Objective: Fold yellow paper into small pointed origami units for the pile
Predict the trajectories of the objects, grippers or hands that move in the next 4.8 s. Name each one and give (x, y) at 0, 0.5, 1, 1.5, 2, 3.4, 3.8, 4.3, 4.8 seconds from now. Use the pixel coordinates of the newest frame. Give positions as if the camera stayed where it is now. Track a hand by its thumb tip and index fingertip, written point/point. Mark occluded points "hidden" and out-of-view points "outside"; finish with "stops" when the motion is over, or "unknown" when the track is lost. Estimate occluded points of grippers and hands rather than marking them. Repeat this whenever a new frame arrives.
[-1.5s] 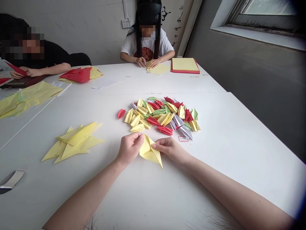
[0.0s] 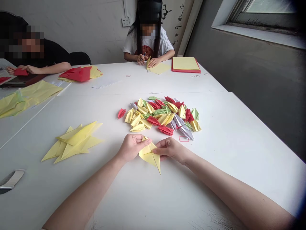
yellow folded origami paper: (150, 153) (149, 153) (148, 154) (148, 157) (152, 137) (152, 149) (151, 151) stops
left hand: (151, 141)/(152, 142) (148, 135)/(151, 140) (152, 141)/(146, 147) (147, 134)/(151, 147) (154, 143)/(156, 137) (153, 144)/(146, 148) (152, 138)/(151, 135) (150, 136)/(152, 137) (149, 137)/(151, 137)
right hand: (151, 151)/(152, 154) (151, 151)/(152, 154) (152, 151)/(150, 155) (151, 151)/(155, 154) (155, 143)/(150, 150) (156, 144)/(150, 145) (153, 145)/(152, 150) (150, 151)/(151, 148) (151, 149)/(153, 150)

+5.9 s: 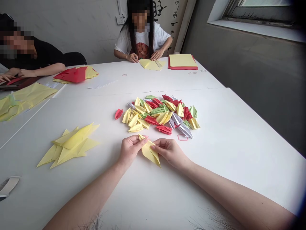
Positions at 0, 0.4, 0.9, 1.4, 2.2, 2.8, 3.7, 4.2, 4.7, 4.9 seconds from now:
left hand: (148, 140)/(148, 136) (149, 142)/(148, 138) (150, 141)/(149, 140) (141, 133)/(144, 135) (146, 137)/(147, 142) (142, 145)/(143, 143) (160, 203)/(155, 159) (161, 201)/(154, 158) (170, 195)/(151, 160) (171, 195)/(149, 159)
right hand: (151, 145)/(151, 150) (151, 144)/(151, 150) (153, 143)/(153, 149) (152, 143)/(152, 149) (152, 143)/(153, 150) (155, 153)/(153, 142) (160, 158)/(150, 153) (169, 165)/(158, 157) (155, 161)/(148, 153) (157, 163)/(150, 152)

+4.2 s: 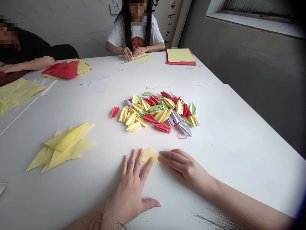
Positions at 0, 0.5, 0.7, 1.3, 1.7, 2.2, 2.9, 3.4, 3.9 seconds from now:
left hand: (161, 202)/(153, 158) (170, 195)/(150, 160) (171, 195)/(148, 159) (164, 185)/(151, 154) (166, 190)/(153, 155) unknown
right hand: (169, 165)/(157, 157) (154, 161)/(146, 152) (156, 163)/(149, 152) (157, 159)/(150, 150) (160, 162)/(153, 154) (165, 161)/(161, 150) (169, 163)/(165, 148) (169, 164)/(169, 147) (168, 165)/(159, 151)

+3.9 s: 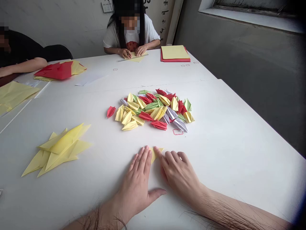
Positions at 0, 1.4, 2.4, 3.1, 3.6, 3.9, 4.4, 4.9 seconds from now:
yellow folded origami paper: (152, 154) (146, 157) (147, 156) stops
left hand: (166, 190)/(153, 152) (147, 175)/(131, 148) (144, 163)/(144, 168) (143, 159)/(144, 165) (143, 159)/(145, 165) (143, 158)/(145, 165) (138, 160)/(142, 162) (153, 176)/(151, 159)
right hand: (165, 162)/(156, 149) (156, 168)/(150, 165) (153, 160)/(151, 163) (153, 155)/(156, 159) (153, 153)/(155, 159) (154, 154)/(155, 158) (154, 153)/(155, 156) (154, 153)/(154, 156)

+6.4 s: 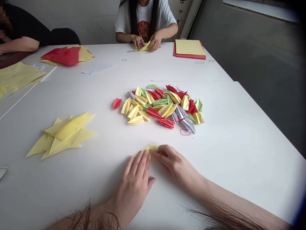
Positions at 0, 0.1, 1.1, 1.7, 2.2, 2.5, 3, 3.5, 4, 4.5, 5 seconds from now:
left hand: (154, 175)/(151, 156) (152, 176)/(146, 155) (153, 175)/(155, 156) (154, 175)/(154, 157) (154, 175)/(154, 158) (154, 176)/(154, 158) (155, 178)/(155, 157) (155, 178)/(155, 157) (163, 182)/(155, 155) (162, 183)/(153, 155) (160, 181)/(151, 156)
right hand: (161, 159)/(150, 154) (163, 158)/(150, 154) (155, 148)/(150, 147) (155, 149)/(151, 149) (155, 151)/(150, 151) (161, 153)/(151, 152) (161, 154)/(152, 152) (163, 154)/(153, 152) (165, 162)/(154, 153) (169, 164)/(160, 150) (162, 151)/(157, 148)

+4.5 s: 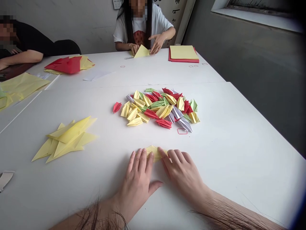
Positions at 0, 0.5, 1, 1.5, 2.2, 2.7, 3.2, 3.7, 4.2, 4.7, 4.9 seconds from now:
yellow folded origami paper: (154, 152) (151, 153) (150, 156) (150, 146) (149, 147) (150, 147) (149, 147) (148, 148) (149, 146) (152, 147) (152, 147)
left hand: (162, 181)/(153, 154) (160, 180)/(151, 155) (150, 162)/(147, 148) (148, 154)/(145, 151) (146, 153)/(146, 157) (145, 150)/(145, 157) (145, 150)/(146, 156) (140, 151)/(146, 149) (149, 169)/(156, 151) (150, 167)/(154, 151) (150, 166)/(155, 151)
right hand: (168, 162)/(159, 150) (161, 150)/(156, 148) (161, 153)/(157, 150) (161, 148)/(155, 151) (155, 151)/(157, 154) (155, 147)/(158, 151) (155, 146)/(159, 152) (156, 147)/(156, 148) (155, 147)/(154, 146) (162, 165)/(150, 154) (162, 168)/(152, 158)

